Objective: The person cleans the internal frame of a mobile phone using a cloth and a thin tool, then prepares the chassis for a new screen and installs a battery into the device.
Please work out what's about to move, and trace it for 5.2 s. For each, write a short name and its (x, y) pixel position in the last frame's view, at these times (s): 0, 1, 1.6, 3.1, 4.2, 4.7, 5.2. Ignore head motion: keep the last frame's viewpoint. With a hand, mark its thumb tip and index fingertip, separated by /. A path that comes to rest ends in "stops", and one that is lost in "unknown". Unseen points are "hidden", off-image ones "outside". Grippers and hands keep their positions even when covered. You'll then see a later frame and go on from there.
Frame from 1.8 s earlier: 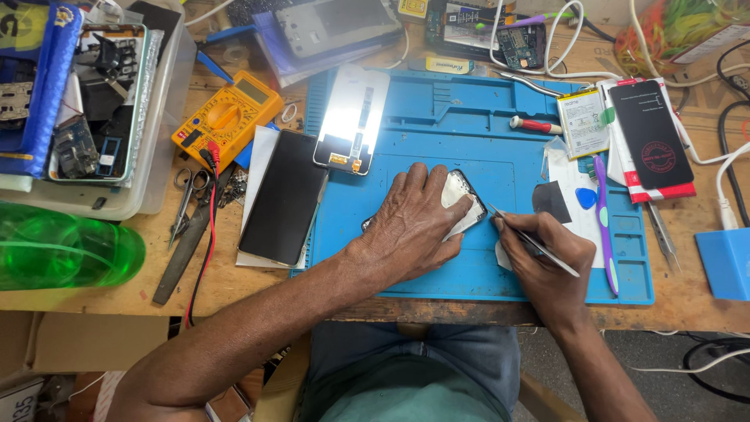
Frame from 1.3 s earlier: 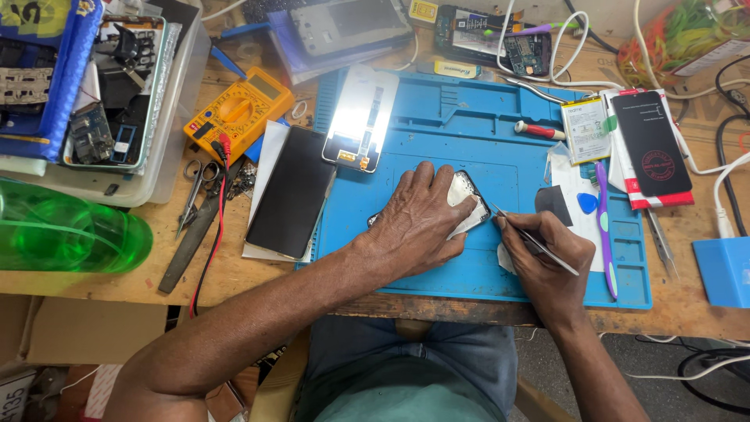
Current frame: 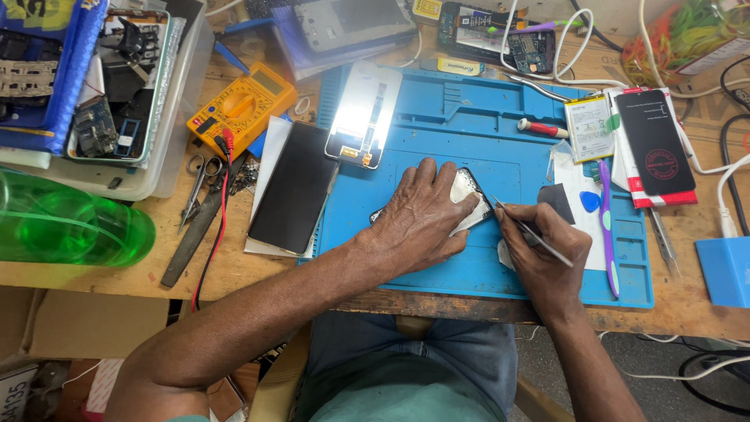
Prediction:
silver phone chassis with black rim: (462, 204) (462, 205) (463, 205) (453, 222) (453, 205) stops
metal tweezers: (536, 237) (537, 236) (543, 242) (545, 235) (579, 204) stops
crumpled white cloth: (505, 253) (505, 253) (505, 253) (505, 253) (491, 203) (507, 199) (508, 210)
left hand: (455, 235)/(468, 199) (458, 238)/(470, 200) (458, 235)/(471, 196) (470, 248)/(464, 197) (459, 236)/(463, 196) stops
right hand: (501, 218)/(509, 216) (502, 222)/(510, 220) (506, 217)/(511, 215) (504, 216)/(510, 213) (492, 195)/(498, 192) (505, 196)/(508, 192) (507, 207)/(511, 205)

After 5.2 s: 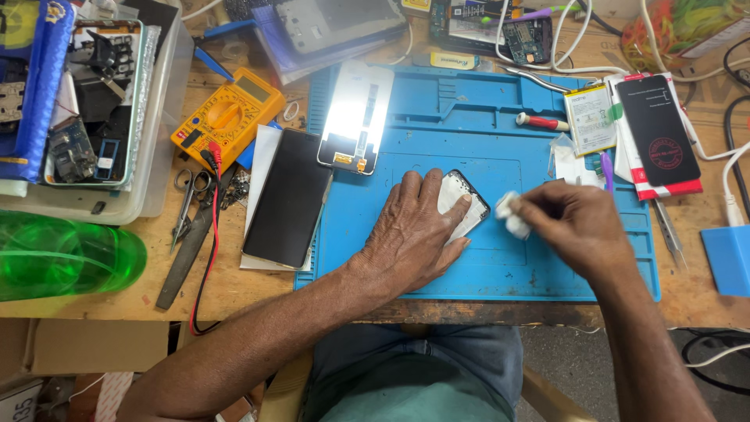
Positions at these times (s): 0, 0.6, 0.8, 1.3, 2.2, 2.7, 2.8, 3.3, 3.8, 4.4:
silver phone chassis with black rim: (457, 211) (454, 228) (442, 236) (445, 228) (465, 191) (450, 243) (453, 243) (453, 242) (454, 249) (449, 245)
crumpled white cloth: (512, 216) (526, 246) (522, 244) (464, 183) (592, 260) (493, 268) (489, 251) (500, 272) (438, 184) (543, 192)
left hand: (463, 245)/(463, 200) (467, 260)/(463, 189) (454, 218)/(450, 161) (445, 208)/(432, 163) (451, 201)/(442, 156) (440, 227)/(422, 177) (440, 231)/(421, 182) (439, 229)/(417, 184) (443, 234)/(416, 154) (428, 248)/(401, 193)
right hand: (511, 212)/(515, 209) (536, 252)/(535, 244) (535, 244)/(536, 226) (477, 174)/(475, 165) (597, 256)/(593, 239) (495, 276)/(492, 258) (486, 254)/(485, 236) (490, 271)/(487, 241) (445, 183)/(436, 170) (567, 233)/(600, 196)

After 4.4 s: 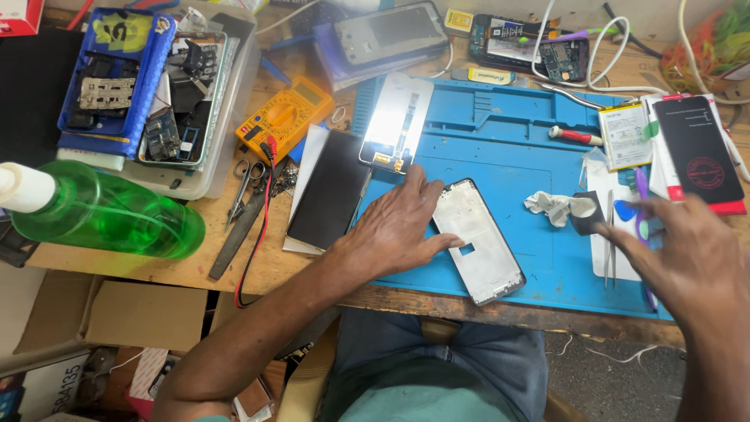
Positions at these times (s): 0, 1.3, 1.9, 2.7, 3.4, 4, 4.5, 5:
silver phone chassis with black rim: (477, 241) (496, 237) stops
metal tweezers: (611, 238) (535, 194) (510, 190) (510, 174) (507, 161) (504, 167) (499, 203) (499, 205)
left hand: (456, 242)/(435, 193) (484, 285)/(484, 228) stops
right hand: (594, 241)/(629, 208) (496, 196)/(492, 180) (481, 192)/(478, 176) (475, 183)/(474, 170) (476, 176)/(479, 164) (474, 182)/(476, 170) (475, 198)/(473, 189) (472, 200)/(471, 192)

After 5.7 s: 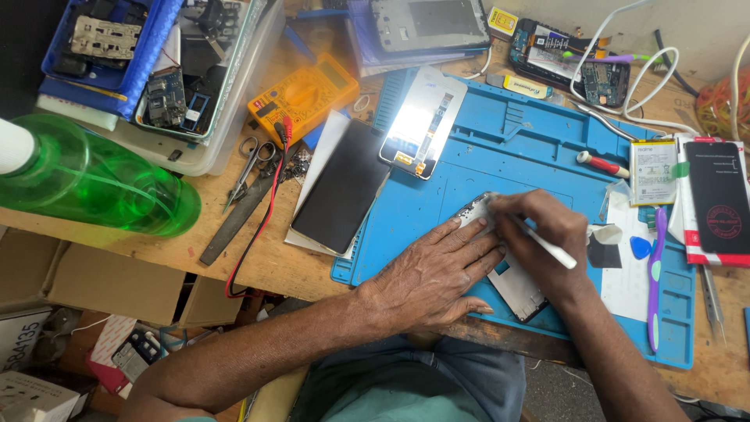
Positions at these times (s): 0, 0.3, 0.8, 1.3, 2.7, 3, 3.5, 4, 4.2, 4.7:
metal tweezers: (538, 238) (535, 237) (536, 235) (539, 229) (535, 237) (539, 233) (547, 223) (560, 235) (557, 230) (531, 239)
right hand: (495, 211)/(499, 207) (495, 213)/(499, 207) (491, 217)/(497, 208) (493, 214)/(496, 205) (491, 215)/(494, 206) (492, 212)/(498, 205) (502, 205)/(508, 198) (509, 211)/(515, 205) (506, 205)/(513, 201) (482, 219)/(489, 213)

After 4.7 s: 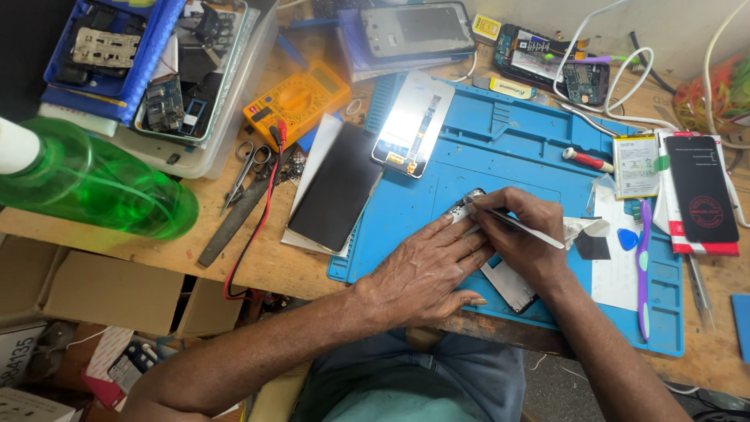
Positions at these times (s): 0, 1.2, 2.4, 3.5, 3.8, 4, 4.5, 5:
silver phone chassis with black rim: (498, 260) (504, 253) (490, 235) (484, 190) (478, 201) (482, 197) (487, 212) (485, 192)
metal tweezers: (520, 225) (560, 256) stops
crumpled white cloth: (586, 229) (455, 197) (531, 205) (555, 120) (498, 112) (509, 113) (485, 125) (523, 140)
left hand: (485, 304)/(491, 242) (473, 313)/(488, 255) (417, 197)/(424, 165) (456, 103)/(518, 128) (451, 109)/(495, 131) (445, 100)/(511, 132) (454, 110)/(516, 138) (428, 101)/(509, 130)
right hand: (474, 212)/(480, 205) (479, 203)/(470, 188) (494, 279)/(523, 221) (548, 136)/(551, 124) (490, 141)/(484, 132) (505, 136)/(497, 123) (492, 159)/(480, 142) (537, 155)/(530, 141)

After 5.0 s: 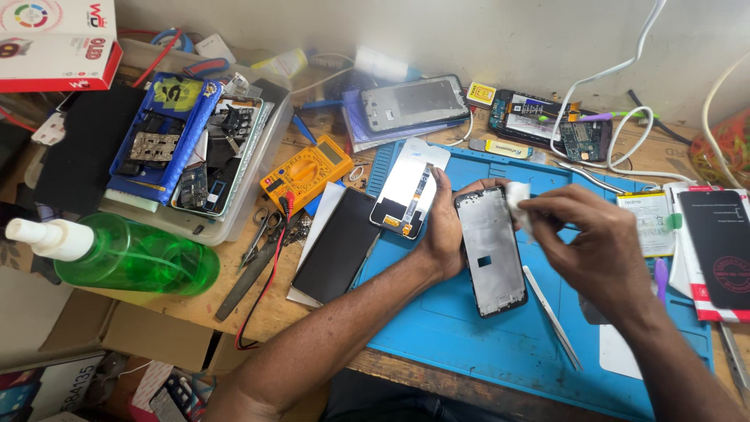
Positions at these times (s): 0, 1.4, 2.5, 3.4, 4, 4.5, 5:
silver phone chassis with black rim: (491, 251) (488, 233) (497, 262) (502, 268) (495, 261) stops
metal tweezers: (551, 316) (513, 233) (575, 206) (546, 220) (539, 237) (538, 237) (537, 231)
crumpled white cloth: (518, 203) (555, 220) stops
left hand: (429, 167)/(512, 189) (424, 176)/(488, 179) (434, 171)/(512, 194) (444, 185)/(515, 205) (438, 189)/(507, 200) stops
right hand: (534, 217)/(526, 203) (486, 231)/(482, 215) (531, 212)/(539, 200) (496, 225)/(505, 212) (487, 231)/(496, 223) (486, 229)/(494, 224) (493, 221)/(501, 216)

